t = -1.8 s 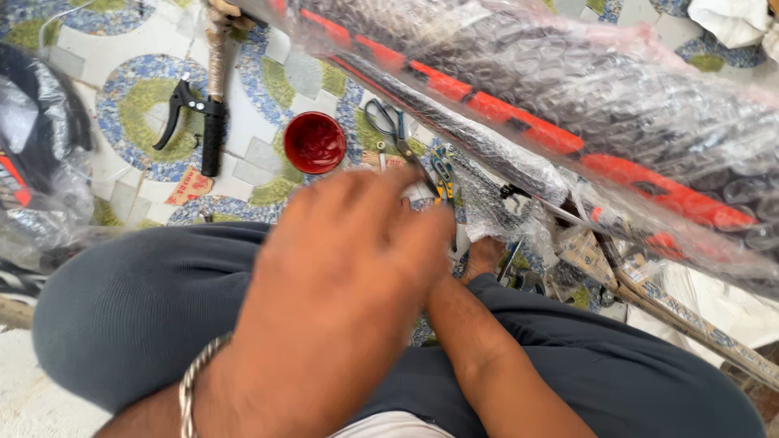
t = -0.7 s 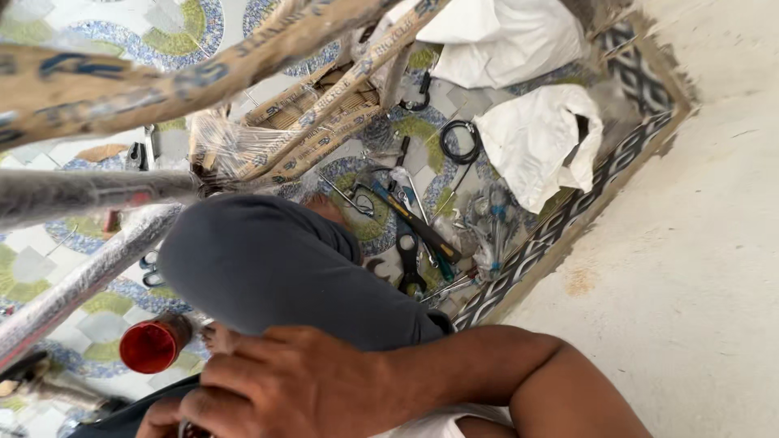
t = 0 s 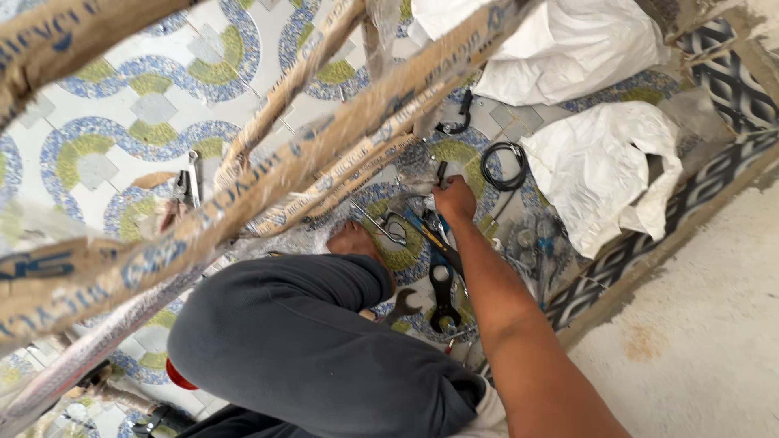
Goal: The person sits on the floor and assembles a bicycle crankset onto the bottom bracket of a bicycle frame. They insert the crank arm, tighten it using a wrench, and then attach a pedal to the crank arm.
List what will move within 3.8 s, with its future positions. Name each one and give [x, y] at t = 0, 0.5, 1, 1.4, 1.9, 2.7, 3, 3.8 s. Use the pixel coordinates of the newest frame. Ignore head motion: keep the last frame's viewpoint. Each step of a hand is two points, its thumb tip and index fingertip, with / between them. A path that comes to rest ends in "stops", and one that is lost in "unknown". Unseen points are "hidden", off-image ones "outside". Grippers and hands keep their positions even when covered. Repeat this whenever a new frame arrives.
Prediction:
black bottom bracket spindle: [441, 174] [459, 187] [350, 277] outside [225, 425] outside outside outside
greased black bearing cup: outside outside outside outside outside outside outside [203, 410]
left hand: [190, 409]/[200, 382] outside/[191, 403] outside outside outside outside outside/[172, 434] outside/[164, 417]
right hand: [434, 184]/[450, 178] [456, 178]/[470, 167] [321, 299]/[303, 245] outside outside/[198, 413] outside/[166, 435] outside [203, 409]/[200, 391]

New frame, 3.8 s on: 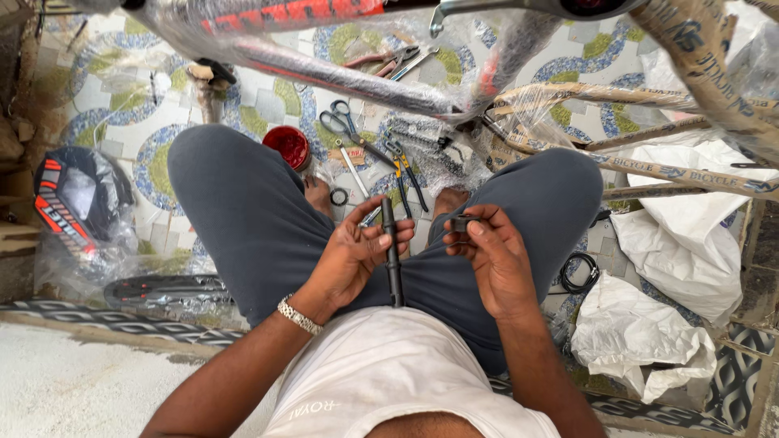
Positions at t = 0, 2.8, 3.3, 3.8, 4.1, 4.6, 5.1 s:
black bottom bracket spindle: [392, 249] hidden hidden [555, 40] [568, 7] outside outside
greased black bearing cup: [463, 224] [460, 225] [458, 228] [619, 202] outside outside outside
right hand: [476, 225]/[470, 214] [469, 232]/[465, 216] [468, 234]/[464, 219] [655, 212]/[624, 179] outside outside outside

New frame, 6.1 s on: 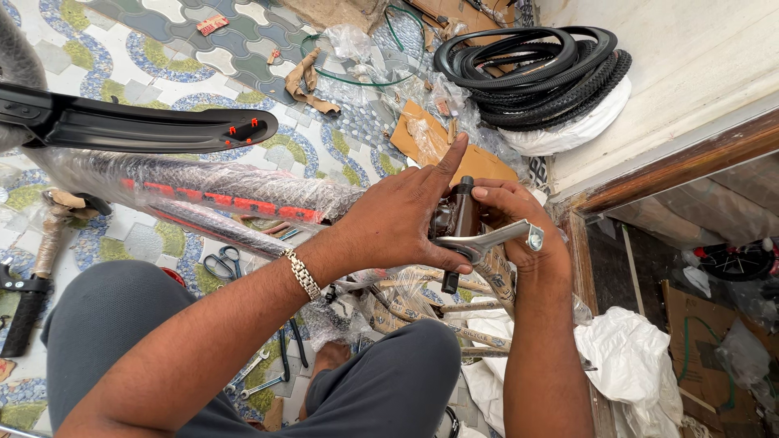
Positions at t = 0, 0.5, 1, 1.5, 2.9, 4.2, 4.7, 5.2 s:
black bottom bracket spindle: [459, 235] [453, 230] [458, 214] [464, 211] [474, 225] stops
left hand: [467, 280]/[456, 135] [464, 282]/[461, 136] [462, 272]/[465, 128] [459, 268]/[469, 130] [458, 276]/[467, 142] stops
right hand: [483, 190]/[474, 185] [489, 185]/[474, 186] [490, 193]/[477, 189] [481, 192]/[462, 199] [483, 189]/[449, 175] [482, 188]/[451, 169] [495, 185]/[456, 157] [496, 182]/[454, 154]

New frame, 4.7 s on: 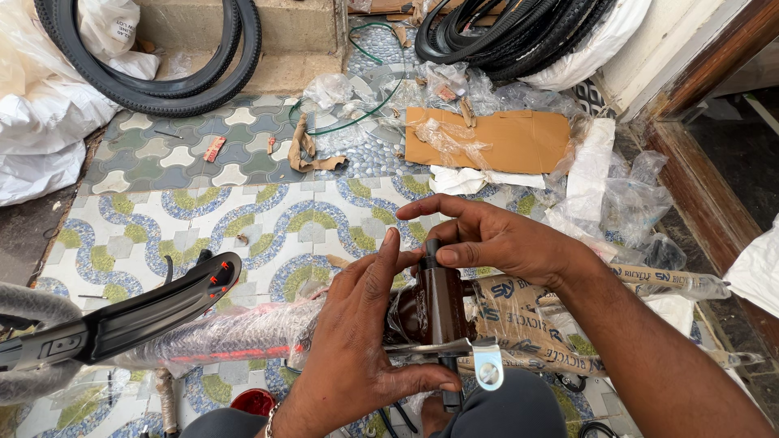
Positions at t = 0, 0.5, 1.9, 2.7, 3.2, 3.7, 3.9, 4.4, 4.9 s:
right hand: [444, 255]/[404, 217] [441, 256]/[398, 218] [449, 251]/[401, 211] [441, 252]/[400, 215] [429, 249]/[394, 214] [425, 245]/[394, 214] [442, 239]/[396, 214] [438, 251]/[396, 215] [450, 251]/[404, 216]

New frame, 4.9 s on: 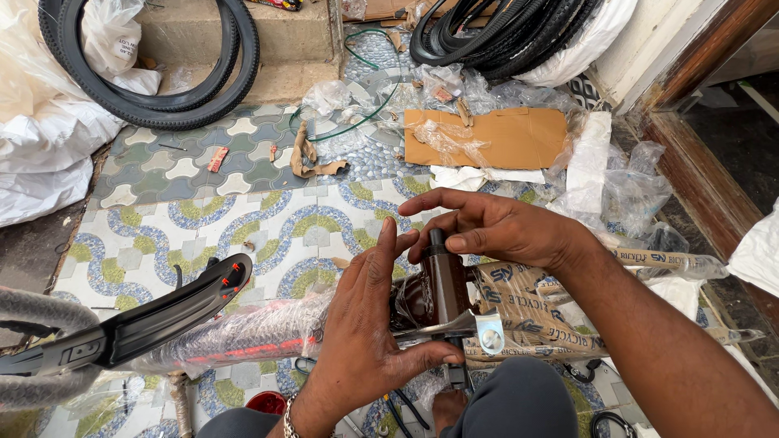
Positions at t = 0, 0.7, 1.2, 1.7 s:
black bottom bracket spindle: [448, 308] [451, 313] [440, 305] [428, 316]
left hand: [463, 365]/[383, 219] [463, 369]/[380, 223] [441, 342]/[373, 216] [462, 228]/[445, 246]
right hand: [450, 241]/[404, 210] [446, 246]/[403, 208] [435, 238]/[405, 204] [553, 274]/[563, 242]

